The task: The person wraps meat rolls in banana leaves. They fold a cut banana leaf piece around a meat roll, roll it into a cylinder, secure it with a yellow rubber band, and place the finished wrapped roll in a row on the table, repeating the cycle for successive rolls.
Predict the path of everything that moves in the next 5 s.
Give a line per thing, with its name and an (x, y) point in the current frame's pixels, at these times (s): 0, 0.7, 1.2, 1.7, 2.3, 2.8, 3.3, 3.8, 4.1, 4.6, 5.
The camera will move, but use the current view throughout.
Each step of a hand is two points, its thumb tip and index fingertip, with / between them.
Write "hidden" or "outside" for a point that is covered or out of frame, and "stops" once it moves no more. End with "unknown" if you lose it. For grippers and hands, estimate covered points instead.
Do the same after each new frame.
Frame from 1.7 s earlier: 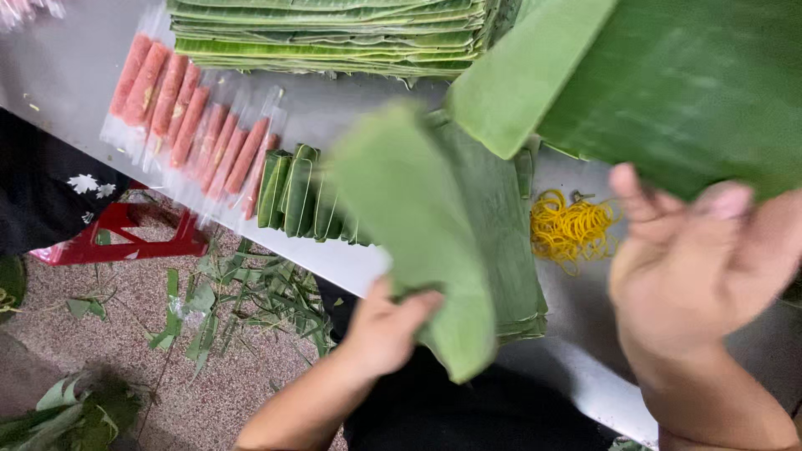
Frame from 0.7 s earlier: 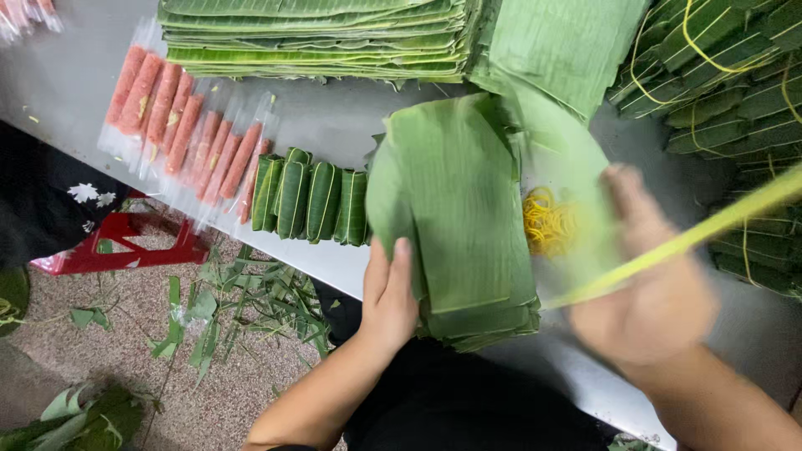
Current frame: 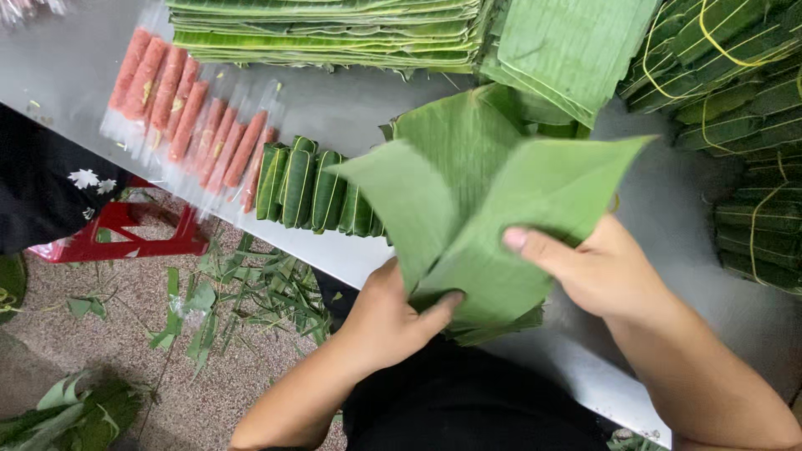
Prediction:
wide angled banana leaf wrapper: (533, 225) (627, 125) (490, 202) (504, 185) (522, 199) (474, 201) (475, 166) stops
narrow banana leaf piece: (407, 207) (415, 339) (167, 240) (334, 194) (425, 181) (240, 225) (433, 215) (382, 223) (204, 244) (438, 285) (475, 281)
large banana leaf sheet: (574, 48) (574, 48) (574, 48) (574, 48) (574, 48) (574, 48) (362, 5) (435, 91) (538, 61) (422, 20) (422, 20)
left hand: (448, 299)/(442, 260) (364, 357)/(375, 332) (263, 300)/(273, 279) (391, 249)/(384, 201) (441, 243)/(459, 219) (250, 248)/(274, 229) (416, 216)/(444, 182) (350, 153)/(373, 129) (144, 182)/(138, 184) (435, 247)/(458, 226) (472, 237)/(479, 194)
right hand: (531, 243)/(521, 212) (709, 68)/(690, 33) (504, 179)/(517, 158) (522, 175)/(526, 167) (527, 198)/(521, 175) (504, 147)/(540, 87) (582, 22)/(579, 4) (580, 94)/(604, 53) (667, 6)/outside (497, 128)/(483, 100) (485, 334)/(477, 263)

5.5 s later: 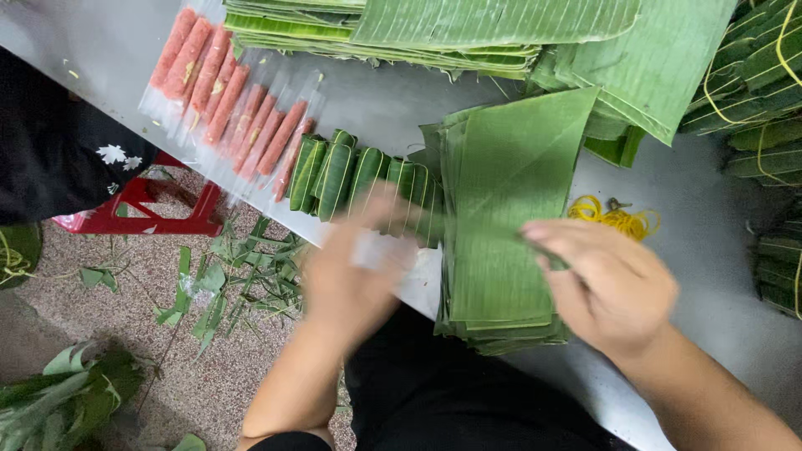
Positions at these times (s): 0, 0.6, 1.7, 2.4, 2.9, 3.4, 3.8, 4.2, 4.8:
narrow banana leaf piece: (489, 234) (515, 233) (500, 230) (504, 221) (494, 228) (489, 259) (493, 248) hidden hidden
pink meat roll in plastic: (282, 138) (281, 120) (498, 258) hidden hidden hidden hidden hidden hidden
left hand: (389, 236)/(379, 197) (285, 157)/(278, 126) (457, 266)/(451, 254) (478, 266)/(486, 238) (469, 319)/(475, 300) (473, 282)/(482, 267) (480, 264)/(479, 239) (468, 265)/(470, 236) (476, 241)/(480, 215)
right hand: (537, 254)/(537, 241) (485, 292)/(478, 262) (515, 274)/(531, 273) (511, 269)/(507, 243) (511, 269)/(499, 240) (504, 289)/(502, 269) (499, 269)/(505, 245) (505, 266)/(503, 239) (513, 247)/(510, 209)

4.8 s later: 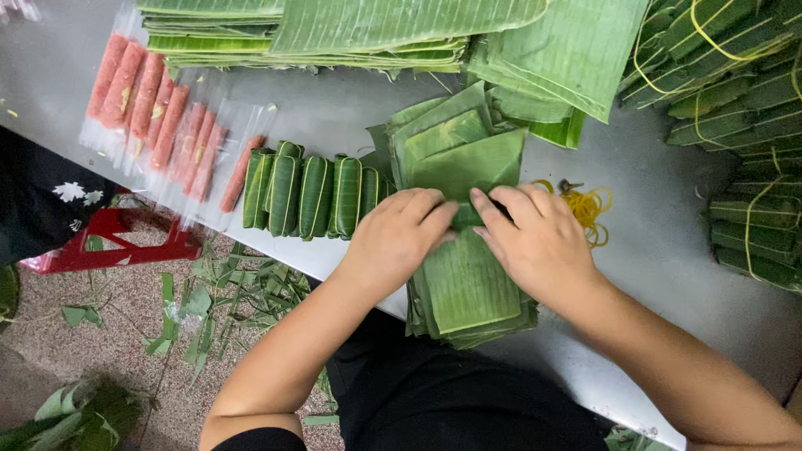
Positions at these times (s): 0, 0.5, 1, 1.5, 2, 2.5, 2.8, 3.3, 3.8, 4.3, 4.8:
wide angled banana leaf wrapper: (466, 182) (459, 195) (451, 238) (482, 292) (480, 323) (482, 309) (485, 319) (498, 326) (476, 293) (476, 284) (475, 277)
left hand: (446, 234)/(446, 209) (445, 221)/(445, 177) (455, 270)/(456, 255) (466, 337)/(466, 218) (467, 328)/(492, 254) (478, 332)/(490, 264) (466, 365)/(492, 276) (495, 375)/(500, 266) (476, 346)/(470, 233) (478, 339)/(468, 223) (475, 336)/(477, 227)
right hand: (484, 236)/(476, 200) (467, 218)/(470, 175) (474, 282)/(474, 213) (485, 331)/(485, 233) (468, 337)/(461, 302) (476, 327)/(476, 280) (500, 280)/(484, 267) (509, 282)/(489, 277) (538, 218)/(543, 208) (559, 216)/(562, 209) (572, 218)/(575, 215)

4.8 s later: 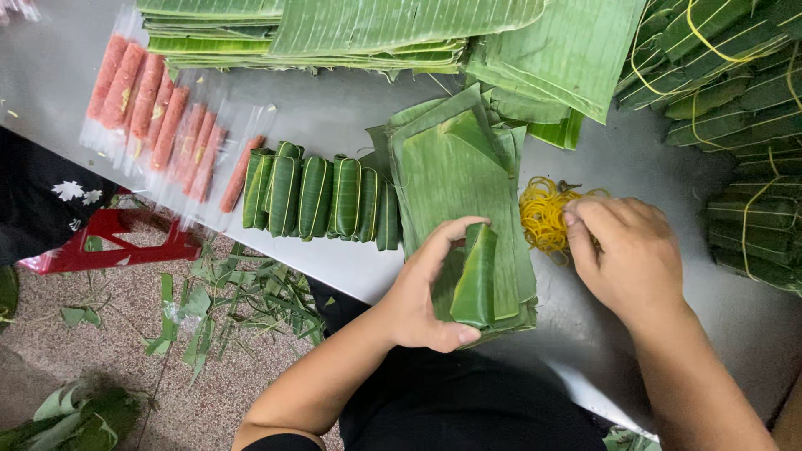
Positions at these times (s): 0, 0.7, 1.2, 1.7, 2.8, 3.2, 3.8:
wide angled banana leaf wrapper: (474, 278) (471, 276) (455, 255) (446, 250) (473, 312) (394, 282) (341, 183)
yellow rubber band: (574, 215) (504, 259) (451, 257) (447, 253) (491, 313) (393, 280) (338, 179)
left hand: (473, 336)/(476, 228) (458, 331)/(486, 221) (469, 311)/(436, 201) (473, 305)/(437, 203) (486, 367)/(471, 245) (410, 322)/(396, 231) (365, 191)/(319, 160)
right hand: (571, 219)/(574, 216) (518, 264)/(521, 258) (493, 329)/(485, 318) (481, 302)/(489, 293) (509, 313)/(474, 277) (433, 266)/(423, 247) (374, 176)/(377, 168)

